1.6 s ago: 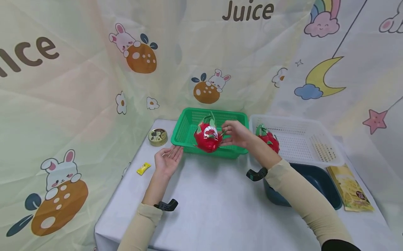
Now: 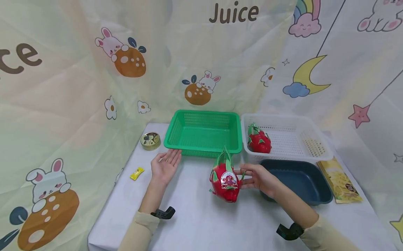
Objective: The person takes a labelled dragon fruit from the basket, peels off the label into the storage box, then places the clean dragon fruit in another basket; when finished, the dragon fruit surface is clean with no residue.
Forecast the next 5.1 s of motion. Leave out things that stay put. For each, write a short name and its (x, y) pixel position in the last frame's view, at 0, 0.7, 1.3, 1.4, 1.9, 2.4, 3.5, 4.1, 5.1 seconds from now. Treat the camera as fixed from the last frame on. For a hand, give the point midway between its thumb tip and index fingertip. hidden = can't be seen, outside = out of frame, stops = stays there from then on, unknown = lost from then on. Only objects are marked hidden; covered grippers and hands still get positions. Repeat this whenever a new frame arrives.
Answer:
round red and white sticker label: (229, 181) (226, 189) (229, 186) (229, 185) (227, 179) (227, 179) (228, 182) (226, 186) (223, 185)
left hand: (170, 151) (170, 150) (181, 153) (183, 153) (202, 159) (212, 162) (212, 162) (209, 162) (206, 162)
right hand: (241, 170) (237, 177) (237, 175) (238, 175) (242, 170) (237, 171) (236, 176) (232, 180) (230, 180)

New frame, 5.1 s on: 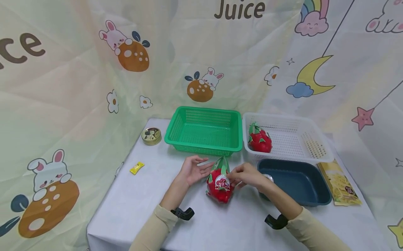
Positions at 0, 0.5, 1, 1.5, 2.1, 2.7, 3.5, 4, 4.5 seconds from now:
round red and white sticker label: (222, 183) (223, 181) (225, 179) (227, 178) (226, 171) (231, 170) (260, 169) (277, 175) (287, 181)
left hand: (206, 160) (206, 161) (205, 161) (202, 160) (201, 160) (199, 158) stops
right hand: (229, 179) (230, 179) (232, 178) (232, 176) (232, 170) (239, 167) (268, 164) (283, 169) (292, 177)

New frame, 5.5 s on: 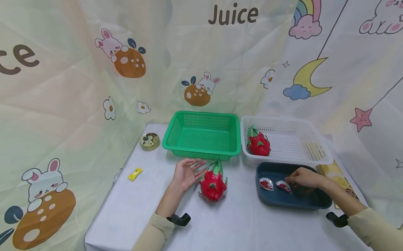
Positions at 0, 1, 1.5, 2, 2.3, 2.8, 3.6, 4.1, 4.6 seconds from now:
right hand: (290, 183) (288, 174) (272, 161) (241, 159) (233, 167) (227, 177) (232, 172) (228, 176) (227, 181)

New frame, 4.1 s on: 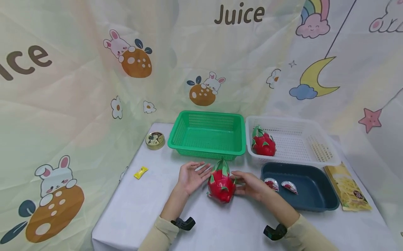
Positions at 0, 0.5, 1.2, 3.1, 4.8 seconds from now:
red dragon fruit: (222, 185) (220, 185) (223, 191) (277, 163) (291, 143)
left hand: (203, 164) (202, 164) (201, 164) (229, 160) (248, 158)
right hand: (233, 175) (232, 181) (234, 184) (295, 159) (300, 137)

